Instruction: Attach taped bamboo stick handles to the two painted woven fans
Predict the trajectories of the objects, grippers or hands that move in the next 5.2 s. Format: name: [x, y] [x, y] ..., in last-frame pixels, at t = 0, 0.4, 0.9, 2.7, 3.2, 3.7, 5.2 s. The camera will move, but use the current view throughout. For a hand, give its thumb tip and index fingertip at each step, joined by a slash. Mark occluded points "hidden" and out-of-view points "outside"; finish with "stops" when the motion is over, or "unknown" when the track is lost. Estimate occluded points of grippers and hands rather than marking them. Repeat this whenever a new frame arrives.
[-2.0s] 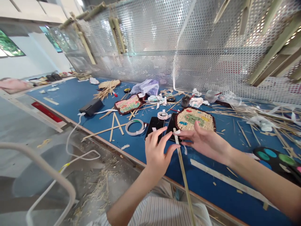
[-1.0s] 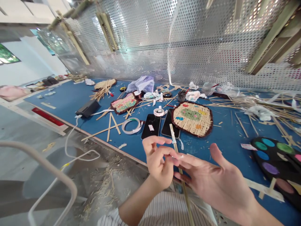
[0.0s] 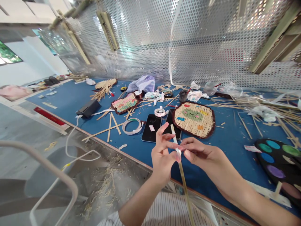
small white tape scrap: [178, 151] [179, 139] hidden [195, 161] hidden hidden hidden
left hand: [184, 150]/[181, 151] [181, 158]/[182, 138] [187, 186]/[205, 171] [205, 180]/[186, 166] [211, 223]/[195, 213] [189, 207]/[199, 219] outside
right hand: [182, 151]/[179, 155] [184, 149]/[180, 154] [194, 168]/[199, 177] [216, 164]/[197, 163] unknown

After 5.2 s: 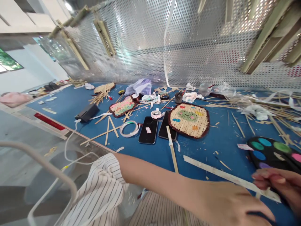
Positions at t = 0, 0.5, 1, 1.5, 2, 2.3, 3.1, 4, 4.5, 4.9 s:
tape roll with red print: [156, 114] [156, 114] [156, 114] [156, 114] [157, 115] [155, 105] [192, 160] [186, 169] [191, 162] [191, 153]

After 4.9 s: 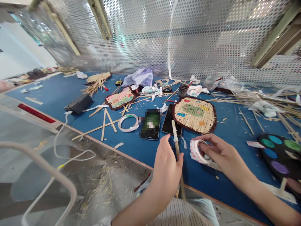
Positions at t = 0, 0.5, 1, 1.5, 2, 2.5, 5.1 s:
long bamboo stick with taped end: [180, 167] [171, 165] [177, 161] [177, 162] [177, 162] [177, 161] [236, 192]
tape roll with red print: [202, 151] [209, 158] [214, 149] [206, 156] [208, 158] [212, 154] hidden
left hand: [179, 153]/[171, 137] [179, 152]/[181, 147] [186, 144]/[190, 142] [186, 146]/[182, 144] [191, 150]/[192, 151] [184, 147]/[190, 148] [184, 152]/[193, 146]
right hand: [198, 142]/[195, 141] [204, 149]/[203, 145] [221, 162]/[202, 155] [207, 156]/[205, 149] [202, 162]/[198, 144] [204, 154]/[198, 146] unknown

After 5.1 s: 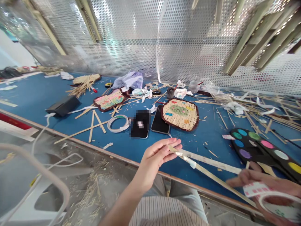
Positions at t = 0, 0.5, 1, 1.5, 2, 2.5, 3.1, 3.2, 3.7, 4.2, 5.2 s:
long bamboo stick with taped end: [212, 176] [212, 176] [202, 165] [200, 161] [205, 158] [205, 146] [207, 143] [204, 144] [209, 151] [205, 155] [200, 154]
tape roll with red print: hidden hidden [185, 145] [186, 145] [189, 149] [205, 161] [220, 162] [218, 161] [204, 162] [200, 166] [210, 176]
left hand: [169, 145]/[177, 140] [173, 145]/[178, 142] [173, 144]/[175, 140] [170, 144]/[171, 139] [171, 143]/[171, 139] [166, 147]/[159, 135] [166, 152]/[162, 144] [166, 153]/[162, 144] [156, 143]/[152, 135] [185, 155]/[184, 147] [190, 161]/[190, 155]

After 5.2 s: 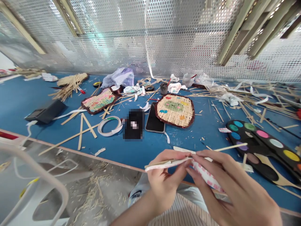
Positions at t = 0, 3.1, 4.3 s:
long bamboo stick with taped end: [198, 155] [204, 150] [203, 142]
tape roll with red print: [209, 179] [217, 103] [217, 103]
red-printed tape backing strip: hidden [177, 108] [170, 110]
left hand: [188, 163]/[187, 158] [198, 126]/[190, 117] [180, 121]/[183, 124]

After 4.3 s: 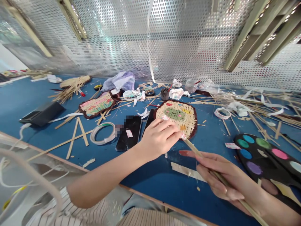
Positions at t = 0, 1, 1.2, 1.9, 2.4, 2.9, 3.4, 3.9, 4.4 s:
long bamboo stick with taped end: [207, 164] [206, 165] [206, 166] [205, 165] [207, 164] [210, 161] [213, 158] [207, 161] [212, 158]
red-printed tape backing strip: [169, 121] [172, 122] [173, 122] [170, 125] [170, 119] [108, 90] [159, 110] [139, 119] [122, 126]
left hand: [180, 135]/[183, 138] [181, 137]/[187, 136] [182, 140]/[189, 139] [183, 144]/[184, 141] [163, 115]/[165, 118] [115, 91]/[118, 99] [149, 104]/[147, 101] [129, 99]/[130, 105] [155, 107]/[154, 103]
right hand: [196, 156]/[179, 153] [191, 156]/[180, 151] [190, 157]/[181, 152] [190, 160]/[179, 157] [195, 157]/[181, 151] [204, 151]/[185, 150] [209, 150]/[203, 158] [201, 154]/[184, 155] [208, 149]/[198, 156]

